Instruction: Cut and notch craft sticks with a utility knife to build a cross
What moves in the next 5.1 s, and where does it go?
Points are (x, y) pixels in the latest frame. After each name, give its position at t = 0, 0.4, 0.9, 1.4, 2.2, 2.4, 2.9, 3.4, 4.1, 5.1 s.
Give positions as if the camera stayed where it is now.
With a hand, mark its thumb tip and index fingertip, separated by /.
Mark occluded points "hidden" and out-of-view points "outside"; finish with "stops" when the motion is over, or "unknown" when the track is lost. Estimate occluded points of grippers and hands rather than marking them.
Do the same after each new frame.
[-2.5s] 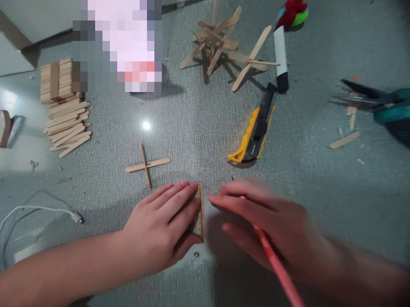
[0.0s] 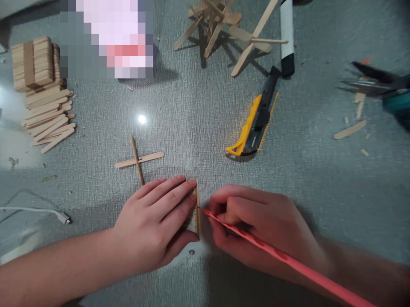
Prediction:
coral-pink pencil: (274, 252) (274, 253) (273, 253) (271, 251) (269, 251) (269, 251) (268, 252) (270, 251) (268, 248) (266, 247)

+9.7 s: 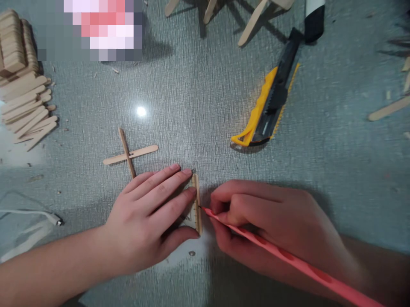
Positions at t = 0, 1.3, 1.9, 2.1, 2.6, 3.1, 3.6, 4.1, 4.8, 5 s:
coral-pink pencil: (277, 252) (282, 250) (281, 250) (281, 248) (282, 250) (283, 249) (296, 243) (300, 251) (290, 242) (301, 248)
clear triangular ruler: (188, 206) (188, 207) (188, 206) (188, 206) (188, 206) (187, 205) (186, 207) (178, 213) (174, 203) (174, 217)
left hand: (198, 233)/(194, 192) (199, 229)/(195, 193) (198, 229)/(195, 193) (199, 230)/(195, 193) (198, 230)/(195, 192) (198, 229)/(194, 192) (197, 234)/(192, 193) (192, 239)/(185, 204) (201, 266)/(203, 222) (203, 269)/(207, 210)
right hand: (220, 208)/(237, 236) (216, 204)/(232, 230) (218, 206)/(230, 232) (220, 206)/(232, 230) (220, 206)/(233, 234) (220, 204)/(233, 231) (227, 207)/(246, 227) (236, 219)/(252, 241) (234, 209)/(255, 232) (249, 209)/(238, 216)

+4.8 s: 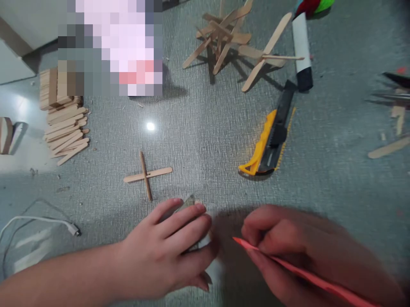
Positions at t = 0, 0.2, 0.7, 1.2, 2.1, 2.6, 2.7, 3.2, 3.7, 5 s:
coral-pink pencil: (302, 274) (314, 282) (256, 264) (255, 262) (253, 260) (253, 269) (253, 269) (255, 275) stops
clear triangular ruler: (186, 223) (187, 237) (196, 239) (192, 254) (184, 273) (191, 227) (192, 224) (195, 222) (197, 219) (198, 219)
wooden craft stick: (206, 227) (204, 227) (208, 217) (210, 214) (209, 213) (212, 226) (213, 226) (214, 230) (213, 229) (215, 232)
left hand: (214, 292)/(216, 245) (217, 296)/(219, 233) (203, 255)/(189, 222) outside/(211, 293) outside/(205, 287) (191, 261)/(198, 240) (191, 254)/(199, 236) (199, 249)/(208, 240) stops
right hand: (247, 235)/(268, 261) (261, 236)/(251, 243) (245, 230)/(225, 221) (244, 223)/(227, 219) (243, 222)/(225, 221) (233, 230)/(217, 228) (233, 231)/(216, 228) (236, 236)/(221, 236) (238, 241)/(217, 235) (239, 239)/(220, 237)

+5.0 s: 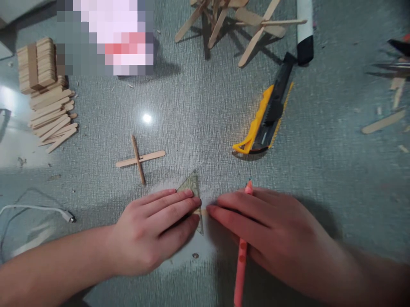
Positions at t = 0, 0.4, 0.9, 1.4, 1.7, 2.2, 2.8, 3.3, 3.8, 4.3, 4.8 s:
coral-pink pencil: (243, 246) (243, 246) (243, 246) (244, 246) (335, 259) (268, 262) (274, 260) (274, 259) (274, 258) stops
right hand: (229, 215)/(212, 216) (228, 212)/(213, 218) (228, 214)/(213, 219) (227, 213)/(214, 219) (267, 219)/(241, 233) (228, 228)/(226, 241) (225, 220)/(243, 247) (225, 219)/(246, 246) (223, 217)/(242, 244) (222, 217)/(238, 244) (225, 218)/(243, 244)

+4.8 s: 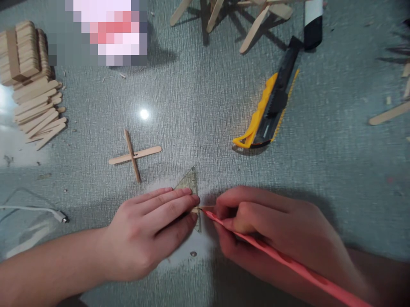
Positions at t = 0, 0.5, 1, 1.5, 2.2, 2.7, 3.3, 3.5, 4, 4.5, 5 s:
coral-pink pencil: (277, 256) (279, 255) (280, 256) (253, 258) (261, 257) (263, 257) (267, 259) (266, 259) (263, 257) stops
right hand: (224, 216)/(243, 244) (223, 215)/(239, 239) (223, 218)/(225, 236) (218, 220)/(221, 242) (219, 221)/(233, 247) stops

